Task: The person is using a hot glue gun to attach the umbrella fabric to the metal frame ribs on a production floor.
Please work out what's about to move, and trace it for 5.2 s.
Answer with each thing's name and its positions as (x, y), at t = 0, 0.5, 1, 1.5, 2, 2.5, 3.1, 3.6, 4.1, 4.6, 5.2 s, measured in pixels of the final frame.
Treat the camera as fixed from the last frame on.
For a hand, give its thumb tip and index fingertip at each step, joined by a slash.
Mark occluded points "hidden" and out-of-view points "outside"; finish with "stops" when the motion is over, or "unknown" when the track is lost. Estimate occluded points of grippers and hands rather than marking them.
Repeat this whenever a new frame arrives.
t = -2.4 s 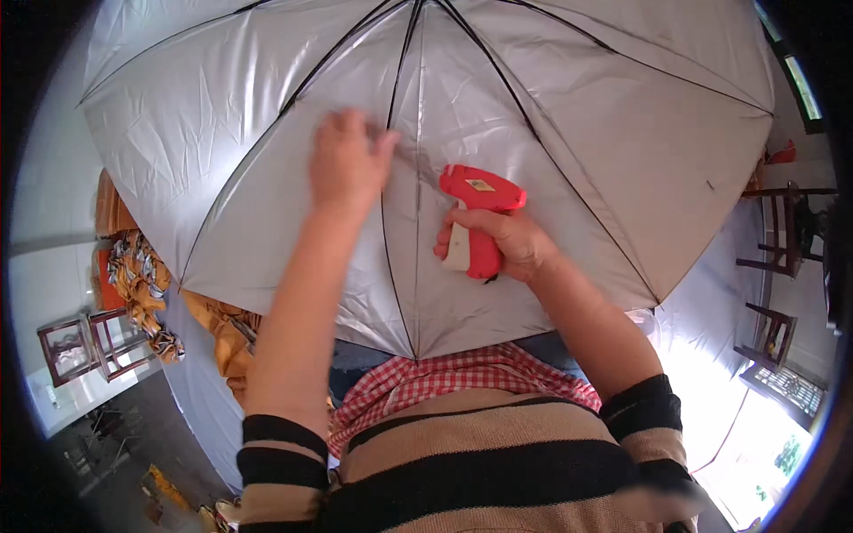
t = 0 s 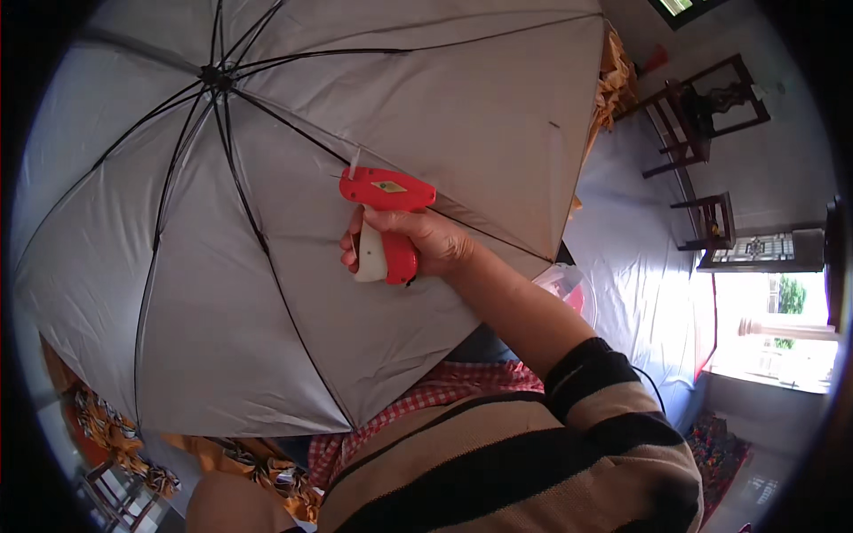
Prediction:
red and white tagging gun: (386, 216) (378, 206) (486, 140) (362, 236) (315, 230) (316, 240) (313, 242) (312, 240) (342, 205) (315, 234) (312, 240)
open silver umbrella: hidden (339, 153) (242, 158) (260, 174) (264, 181) (263, 187) (263, 181) (267, 183) (266, 169) (267, 182) (267, 188)
right hand: (372, 210)/(356, 227) (356, 206)/(342, 221) (473, 122)/(452, 140) (343, 231)/(339, 243) (293, 232)/(292, 238) (297, 244)/(295, 252) (295, 241)/(291, 256) (291, 237)/(290, 254) (312, 214)/(308, 234) (293, 240)/(291, 241) (293, 243)/(291, 254)

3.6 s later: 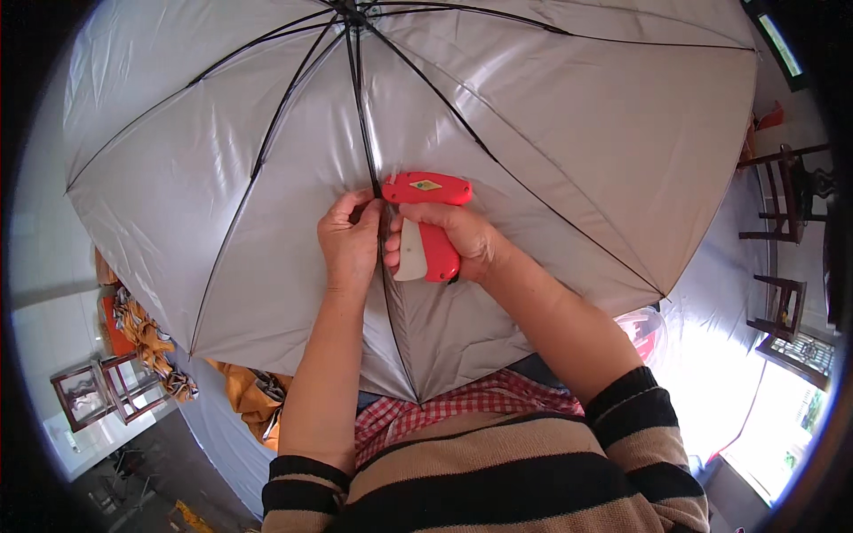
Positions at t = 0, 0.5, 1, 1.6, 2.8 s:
red and white tagging gun: (425, 217) (471, 192) (429, 211) (426, 218) (435, 213)
left hand: (379, 202)/(383, 196) (297, 188)/(294, 181) (367, 189)/(359, 187) (374, 198)/(378, 189) (374, 190)/(358, 180)
right hand: (404, 208)/(397, 225) (436, 193)/(425, 211) (405, 211)/(400, 210) (405, 216)/(398, 225) (409, 211)/(404, 214)

